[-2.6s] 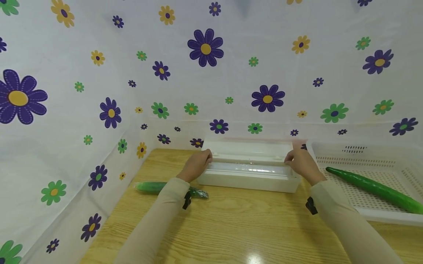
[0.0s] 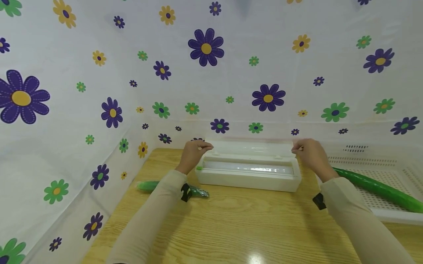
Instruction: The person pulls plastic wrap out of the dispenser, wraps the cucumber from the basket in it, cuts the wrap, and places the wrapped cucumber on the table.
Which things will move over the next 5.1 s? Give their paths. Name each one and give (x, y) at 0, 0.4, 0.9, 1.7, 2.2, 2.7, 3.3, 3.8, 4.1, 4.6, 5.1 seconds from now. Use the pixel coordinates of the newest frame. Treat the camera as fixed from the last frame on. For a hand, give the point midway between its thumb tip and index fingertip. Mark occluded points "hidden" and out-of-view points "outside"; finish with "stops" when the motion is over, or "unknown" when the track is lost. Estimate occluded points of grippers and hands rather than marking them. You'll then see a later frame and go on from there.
clear plastic wrap sheet: (251, 158) (251, 157) (251, 155) (252, 152) (252, 150) (252, 147) (253, 147) (254, 160) (252, 178) (250, 200) (250, 206)
left hand: (206, 146) (205, 145) (203, 142) (200, 135) (198, 130) (196, 126) (194, 127) (190, 155) (191, 182) (192, 217) (197, 229)
right hand: (282, 151) (283, 147) (284, 143) (289, 135) (292, 129) (294, 123) (297, 123) (304, 153) (302, 184) (294, 227) (287, 240)

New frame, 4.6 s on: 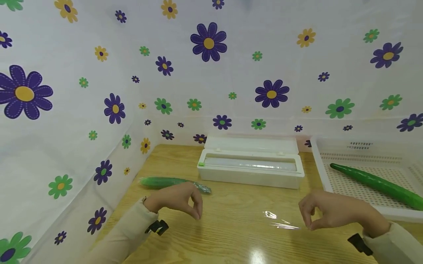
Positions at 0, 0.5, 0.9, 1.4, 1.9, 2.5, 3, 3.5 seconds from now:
left hand: (194, 213) (199, 225) (198, 228) (198, 228) (197, 225) stops
right hand: (296, 224) (289, 236) (288, 237) (289, 238) (283, 238) (285, 238) (285, 236) (285, 228)

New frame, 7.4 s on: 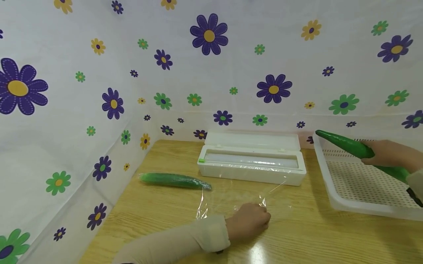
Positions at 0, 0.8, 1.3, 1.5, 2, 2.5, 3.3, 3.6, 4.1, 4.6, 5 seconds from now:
green cucumber: (367, 153) (307, 160) (254, 194) (246, 200) (248, 204) (248, 209) (249, 210) (250, 210) (251, 208) (250, 210) (251, 212)
clear plastic wrap sheet: (248, 194) (251, 200) (250, 206) (250, 208) (251, 195) stops
left hand: (255, 217) (259, 231) (259, 231) (257, 233) (219, 220) (199, 212) (198, 210) (199, 210) (200, 208) stops
right hand: (346, 152) (293, 160) (246, 192) (239, 198) (239, 202) (240, 206) (271, 222) (280, 223) (284, 221) (287, 222) (288, 222)

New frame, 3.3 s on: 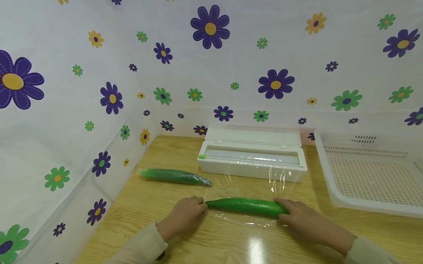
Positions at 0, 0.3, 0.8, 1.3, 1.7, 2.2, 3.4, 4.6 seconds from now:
left hand: (199, 207) (199, 206) (200, 204) (200, 202) (198, 202) (199, 202) (206, 189) (216, 198)
right hand: (271, 219) (281, 219) (284, 218) (287, 218) (288, 219) (289, 218) (280, 196) (276, 205)

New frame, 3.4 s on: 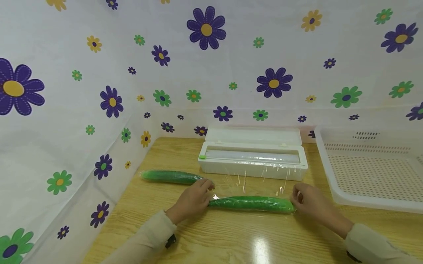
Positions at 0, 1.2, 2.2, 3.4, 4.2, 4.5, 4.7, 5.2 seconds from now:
green cucumber: (252, 203) (254, 202) (253, 198) (253, 196) (251, 196) (252, 195) (252, 194) (252, 191)
clear plastic wrap sheet: (252, 187) (253, 185) (253, 182) (253, 182) stops
left hand: (207, 190) (217, 198) (213, 192) (206, 188) (206, 189) (206, 187) (210, 185) (216, 183)
right hand: (281, 195) (277, 204) (274, 199) (279, 196) (274, 191) (273, 194) (273, 192) (274, 187)

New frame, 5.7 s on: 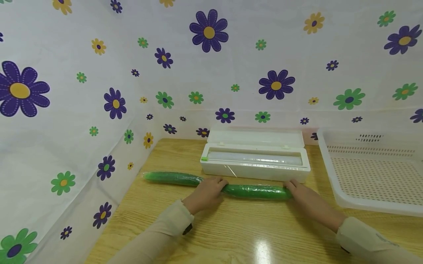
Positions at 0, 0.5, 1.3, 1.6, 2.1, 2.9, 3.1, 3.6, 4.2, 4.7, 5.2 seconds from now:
left hand: (219, 185) (217, 180) (213, 177) (208, 179) (210, 175) (213, 173) (212, 175) (212, 175) (213, 179) (210, 180) (206, 179)

